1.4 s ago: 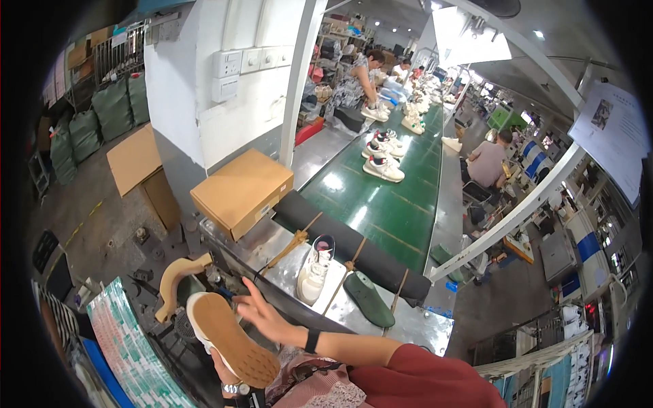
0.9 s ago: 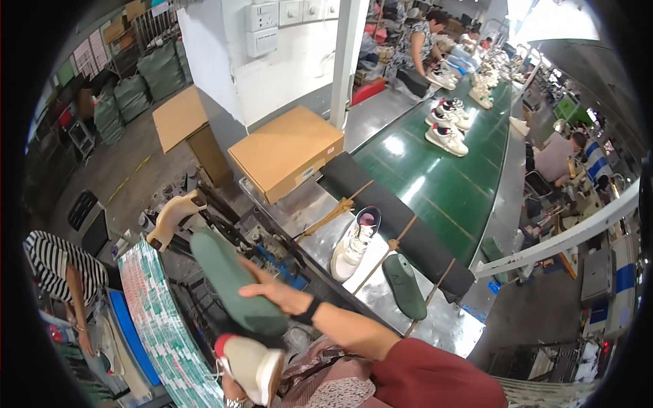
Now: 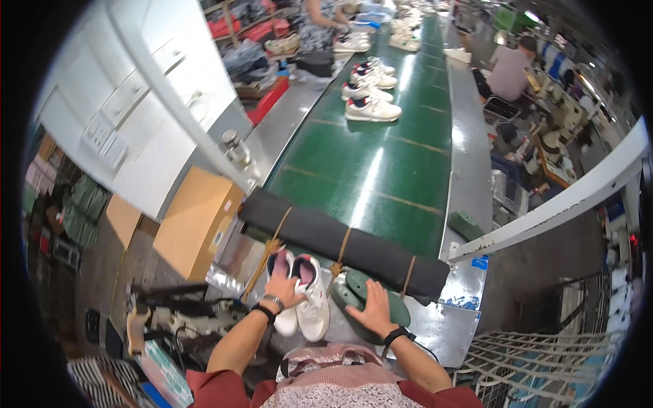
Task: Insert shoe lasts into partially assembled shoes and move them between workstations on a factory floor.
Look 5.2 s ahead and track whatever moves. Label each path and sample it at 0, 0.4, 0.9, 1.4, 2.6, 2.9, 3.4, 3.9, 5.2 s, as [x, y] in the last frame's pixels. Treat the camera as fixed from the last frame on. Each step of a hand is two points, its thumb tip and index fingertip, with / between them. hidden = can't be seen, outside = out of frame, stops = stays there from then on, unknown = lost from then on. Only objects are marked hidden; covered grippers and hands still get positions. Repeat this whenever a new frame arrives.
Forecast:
white sneaker with gum sole: [283, 296] [274, 274] [322, 179] stops
white sneaker with gum sole: [312, 298] [301, 246] [322, 154] stops
green shoe last: [354, 308] [348, 319] [370, 327] [381, 353] hidden hidden hidden hidden hidden
green shoe last: [389, 303] [389, 303] [389, 303] [372, 341] hidden hidden hidden hidden hidden
white sneaker with gum sole: hidden hidden hidden hidden hidden hidden outside outside [181, 362]
left hand: [306, 300]/[296, 286] [283, 247]/[275, 242] [338, 278]/[340, 271] [348, 355]/[356, 336] outside outside outside outside [214, 353]/[181, 354]
right hand: [351, 308]/[370, 283] [342, 324]/[343, 296] [347, 336]/[368, 327] [359, 370]/[370, 362] outside outside [386, 390]/[390, 382] [375, 380]/[376, 373] [179, 350]/[150, 324]

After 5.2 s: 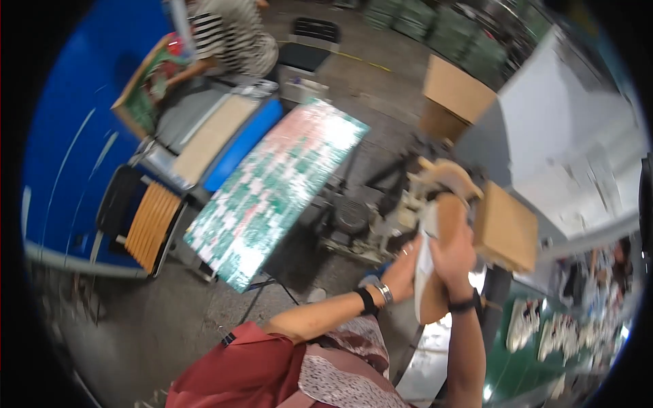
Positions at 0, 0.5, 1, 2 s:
white sneaker with gum sole: [439, 259] [437, 263] [438, 274] [412, 295]
left hand: [422, 277]/[418, 235] [420, 259]/[435, 276] [429, 272]/[435, 275] [394, 304]/[390, 276]
right hand: [433, 242]/[463, 208] [439, 254]/[469, 220] [440, 277]/[478, 249] [443, 347]/[440, 338]

